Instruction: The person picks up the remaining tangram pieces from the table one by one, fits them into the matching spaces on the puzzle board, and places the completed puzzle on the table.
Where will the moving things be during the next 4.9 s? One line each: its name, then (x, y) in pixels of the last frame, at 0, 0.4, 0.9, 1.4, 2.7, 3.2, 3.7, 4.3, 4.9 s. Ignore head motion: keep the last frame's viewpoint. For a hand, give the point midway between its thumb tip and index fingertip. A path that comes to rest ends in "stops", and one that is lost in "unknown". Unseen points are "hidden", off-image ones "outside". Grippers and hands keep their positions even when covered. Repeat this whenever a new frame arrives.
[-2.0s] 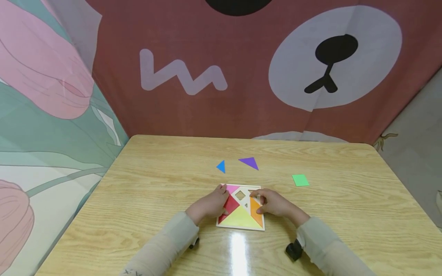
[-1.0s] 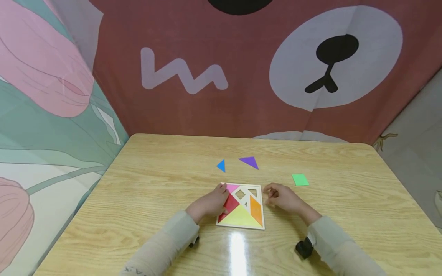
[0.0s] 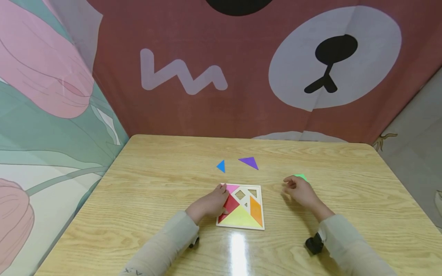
green square tangram piece: (302, 178) (300, 178) (298, 179) (299, 179) (298, 178) (300, 177) (297, 179) (288, 180) (280, 183)
right hand: (285, 185) (291, 182) (298, 180) (302, 179) (303, 180) (305, 177) (303, 176) (295, 178) (288, 181)

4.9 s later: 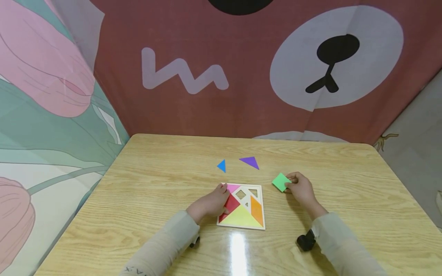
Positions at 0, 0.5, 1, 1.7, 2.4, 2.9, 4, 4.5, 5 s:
green square tangram piece: (281, 182) (276, 183) (271, 185) (263, 185) (259, 187) (254, 187) (245, 190) stops
right hand: (289, 181) (283, 183) (277, 184) (271, 185) (265, 186) (260, 186) (251, 189) (249, 190) (247, 191)

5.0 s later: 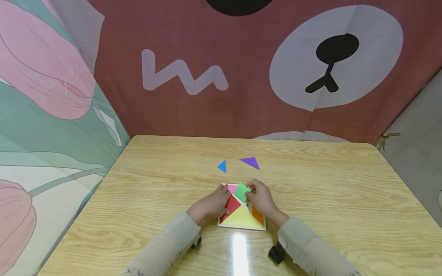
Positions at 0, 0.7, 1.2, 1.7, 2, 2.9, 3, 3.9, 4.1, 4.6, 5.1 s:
right hand: (248, 191) (246, 192) (245, 194) (245, 195) (246, 196) (249, 201) (250, 202) (254, 217) (256, 218) stops

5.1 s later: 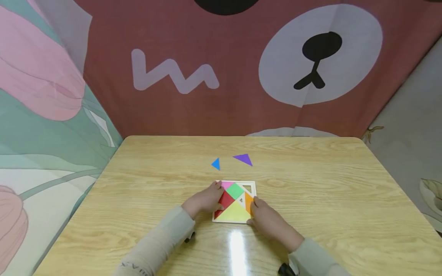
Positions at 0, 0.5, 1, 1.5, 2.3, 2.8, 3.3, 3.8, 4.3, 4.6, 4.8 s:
left hand: (226, 199) (225, 197) (221, 195) (219, 183) (218, 169) (220, 169) (218, 165) stops

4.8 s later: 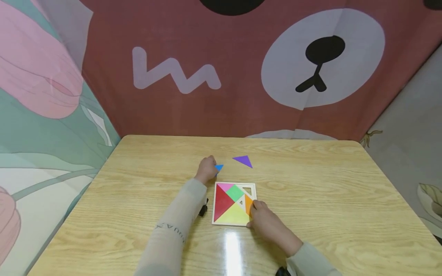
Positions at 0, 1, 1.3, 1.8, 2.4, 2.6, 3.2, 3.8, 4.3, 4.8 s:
small blue triangle tangram piece: (219, 168) (223, 169) (225, 170) (229, 178) (232, 188) (234, 191) (237, 195) (240, 195) stops
left hand: (216, 167) (222, 168) (224, 169) (228, 176) (231, 187) (233, 189) (237, 192) (238, 195) stops

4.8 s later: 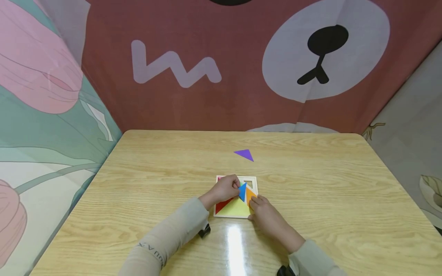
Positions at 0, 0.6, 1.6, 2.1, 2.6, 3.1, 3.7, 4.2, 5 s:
left hand: (241, 191) (244, 188) (247, 191) (247, 192) (248, 192) (247, 192) (245, 193) (237, 194) (229, 198)

